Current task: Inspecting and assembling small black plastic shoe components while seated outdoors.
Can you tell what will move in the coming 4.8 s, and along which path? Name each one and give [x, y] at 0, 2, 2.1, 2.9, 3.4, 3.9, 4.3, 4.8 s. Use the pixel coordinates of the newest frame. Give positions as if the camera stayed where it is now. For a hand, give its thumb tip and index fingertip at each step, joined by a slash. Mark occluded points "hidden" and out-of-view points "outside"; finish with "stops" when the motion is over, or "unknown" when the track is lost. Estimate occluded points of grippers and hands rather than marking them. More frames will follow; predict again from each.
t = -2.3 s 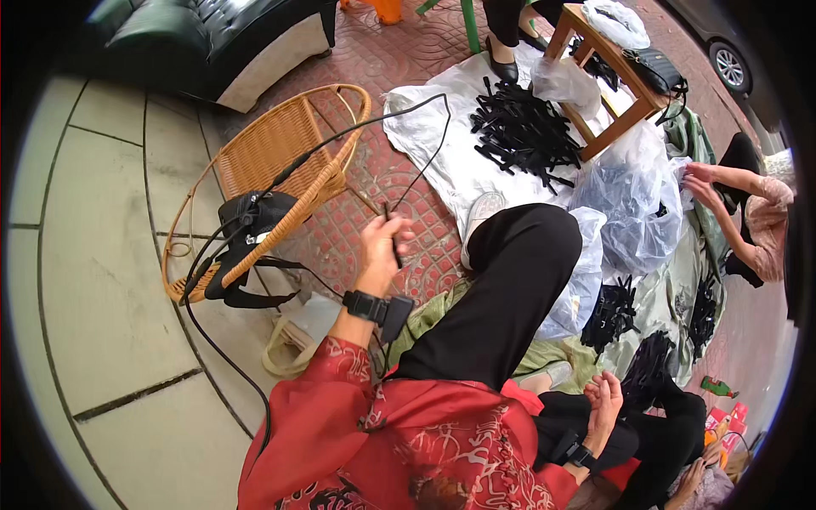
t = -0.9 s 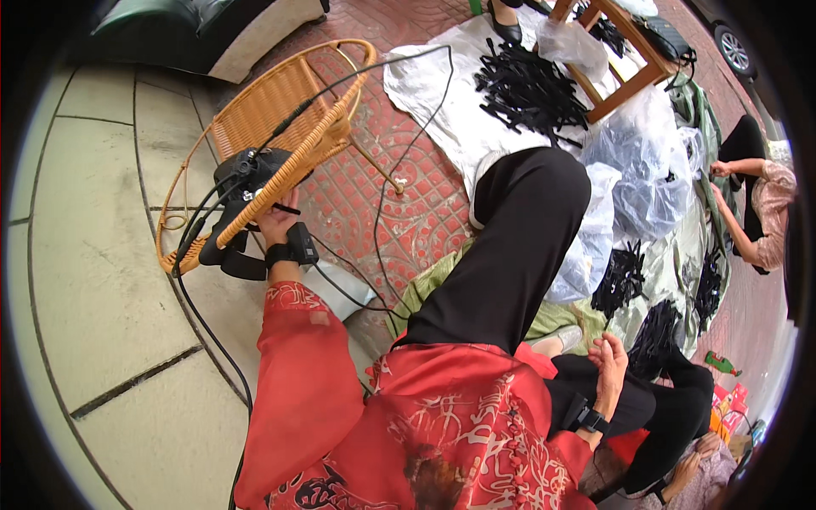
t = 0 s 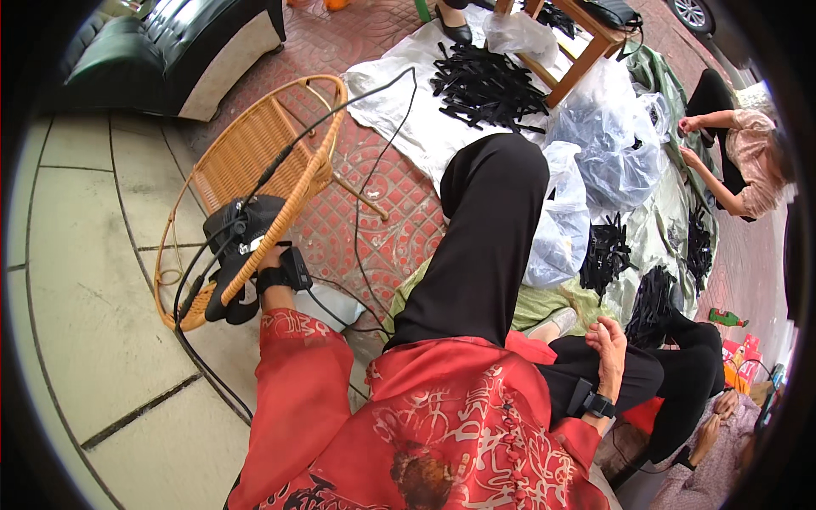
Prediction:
short black strap: hidden hidden hidden [630, 281] [613, 279] [673, 330] [594, 230] [594, 240]
small clear bag of buckles: hidden [704, 178] [704, 178] [704, 178] [704, 178] [704, 178] [640, 314] [608, 316]
left hand: [251, 233]/[261, 226] [360, 163]/[358, 156] [361, 161]/[358, 155] [638, 274]/[620, 279] [626, 271]/[622, 279] [663, 344]/[657, 347] [612, 217]/[608, 222] [606, 232]/[600, 238]
right hand: [601, 324]/[599, 318] [525, 405]/[519, 401] [521, 400]/[516, 394] [505, 386]/[500, 383] [552, 433]/[547, 424] unknown

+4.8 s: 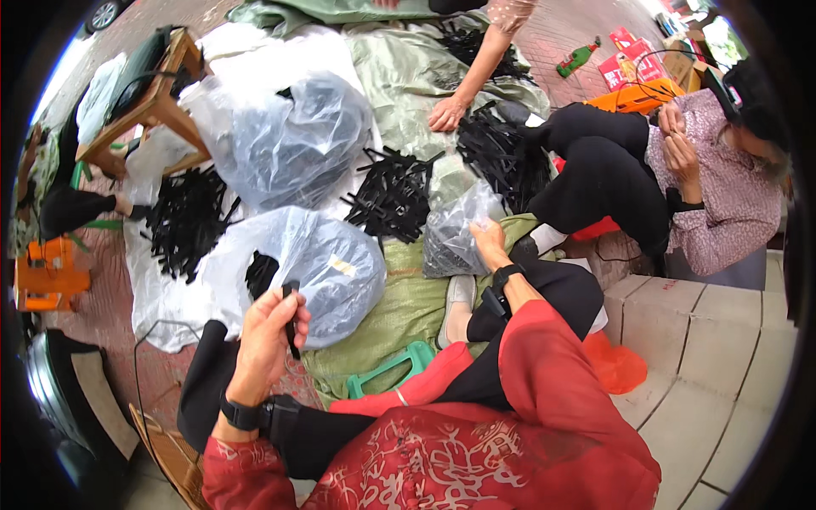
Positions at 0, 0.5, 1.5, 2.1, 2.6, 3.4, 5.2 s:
short black strap: [291, 319] [240, 313] [329, 316] [343, 324] [341, 316] [232, 286] [239, 311]
small clear bag of buckles: [459, 233] [452, 261] [404, 318] [396, 325] [404, 328] [419, 323] [419, 323]
left hand: [291, 296]/[299, 300] [231, 283]/[241, 279] [349, 319]/[343, 328] [351, 334]/[346, 332] [352, 323]/[348, 325] [234, 274]/[245, 273] [242, 316]/[251, 316]
right hand: [473, 223]/[478, 220] [475, 253]/[475, 257] [387, 368]/[386, 346] [418, 341]/[419, 315] [420, 329]/[418, 309] [471, 178]/[464, 177] [678, 276]/[669, 229]

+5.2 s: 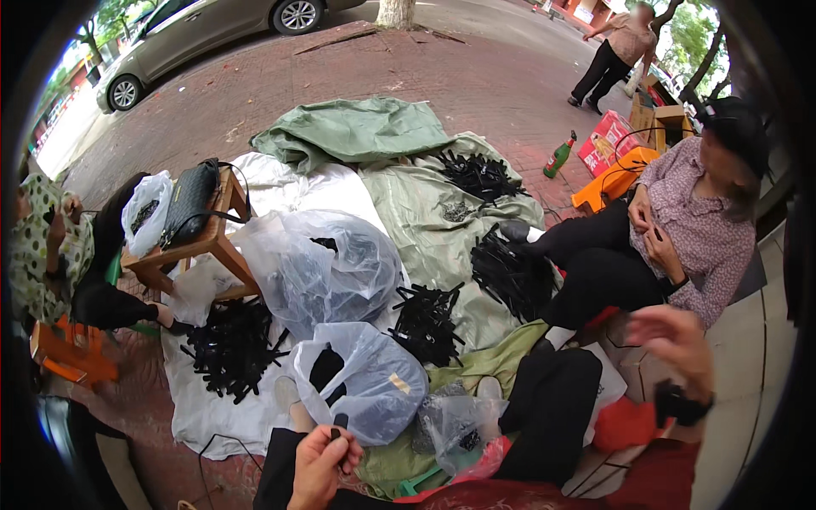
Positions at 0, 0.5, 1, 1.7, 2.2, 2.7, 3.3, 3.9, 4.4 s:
short black strap: [338, 435] [293, 502] outside outside outside outside outside outside outside
left hand: [343, 439]/[347, 438] [297, 509]/[306, 507] outside outside outside outside outside outside outside

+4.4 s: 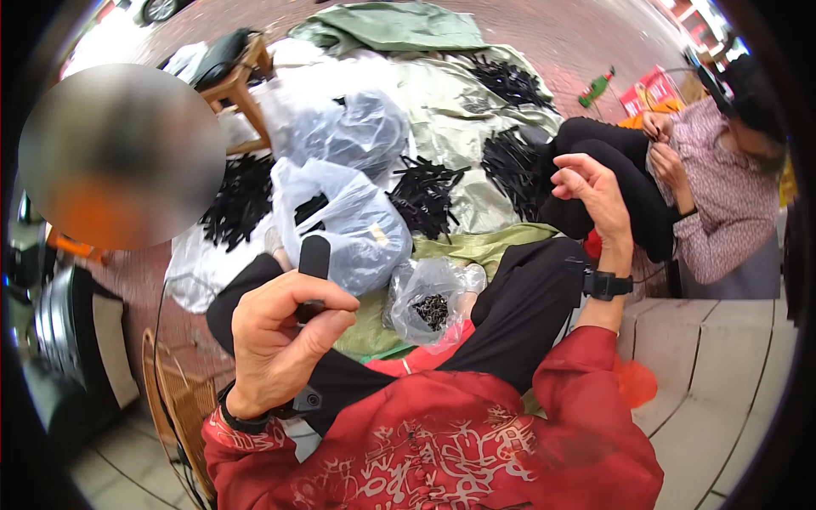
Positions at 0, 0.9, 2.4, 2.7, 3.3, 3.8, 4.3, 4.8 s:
short black strap: [312, 274] [339, 236] [383, 218] [362, 283] [269, 421] [231, 482] [204, 453] [166, 375]
small wicker chair: [179, 408] [179, 408] [179, 408] [179, 408] [179, 408] [198, 436] [177, 414] [168, 386]
left hand: [345, 317]/[347, 305] [352, 223]/[354, 228] [390, 246]/[395, 232] [354, 332]/[334, 302] [275, 476]/[272, 477] [235, 482]/[227, 474] [219, 465]/[208, 465] [236, 460]/[235, 461]
right hand: [564, 169]/[556, 163] [577, 184]/[565, 173] [396, 250]/[394, 231] [379, 282]/[381, 282] [208, 421]/[221, 411] [236, 467]/[201, 477] [203, 429]/[162, 439] [172, 372]/[149, 374]

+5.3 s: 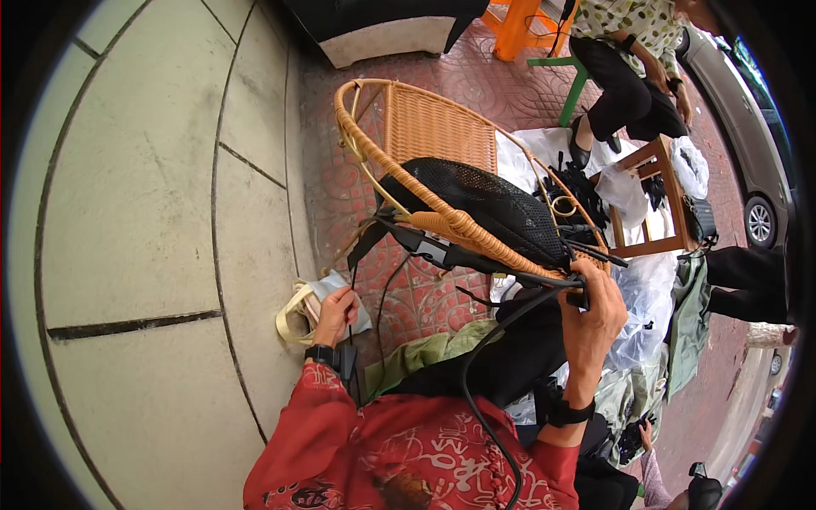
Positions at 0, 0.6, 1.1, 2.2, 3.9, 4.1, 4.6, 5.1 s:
short black strap: [580, 296] [620, 290] [637, 317] [667, 318] [585, 374] [517, 372] [420, 397] [468, 366]
small wicker chair: [453, 185] [472, 179] [477, 200] [486, 235] [473, 238] [443, 230] [393, 220] [380, 220]
left hand: [355, 292]/[360, 290] [357, 303]/[364, 296] [337, 286]/[341, 281] [369, 338]/[375, 338] [385, 266]/[394, 263] [352, 250]/[371, 251] [294, 258]/[317, 254] [259, 273]/[282, 262]
right hand: [566, 288]/[580, 264] [598, 289]/[607, 266] [611, 319]/[618, 300] [632, 322]/[644, 307] [576, 372]/[587, 356] [518, 365]/[520, 343] [436, 366]/[433, 333] [449, 338]/[451, 312]

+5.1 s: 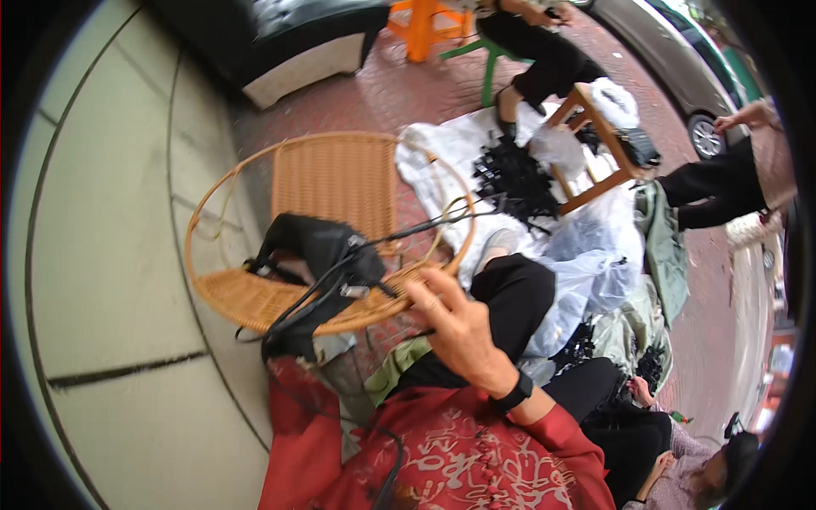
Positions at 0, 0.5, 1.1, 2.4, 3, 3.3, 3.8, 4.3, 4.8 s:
short black strap: [445, 330] [475, 295] [453, 271] [593, 458] outside outside [591, 420] [584, 399] [593, 365]
small clear bag of buckles: [535, 370] [535, 370] [535, 370] [535, 370] [535, 370] [535, 370] [535, 370] [530, 378] [525, 386]
small wicker chair: [331, 229] [325, 225] [333, 225] [347, 207] stops
left hand: [235, 307]/[253, 293] [203, 286]/[221, 274] [205, 255]/[206, 242] [592, 475]/[596, 472] [513, 440]/[522, 439] [543, 456]/[545, 451] [572, 365]/[581, 357] [583, 405]/[590, 398] [605, 356]/[597, 369]
right hand: [422, 312]/[413, 284] [455, 303]/[460, 268] [435, 281]/[442, 250] [589, 447]/[590, 441] outside outside [584, 408]/[579, 407] [573, 395]/[565, 395] [551, 403]/[549, 394]

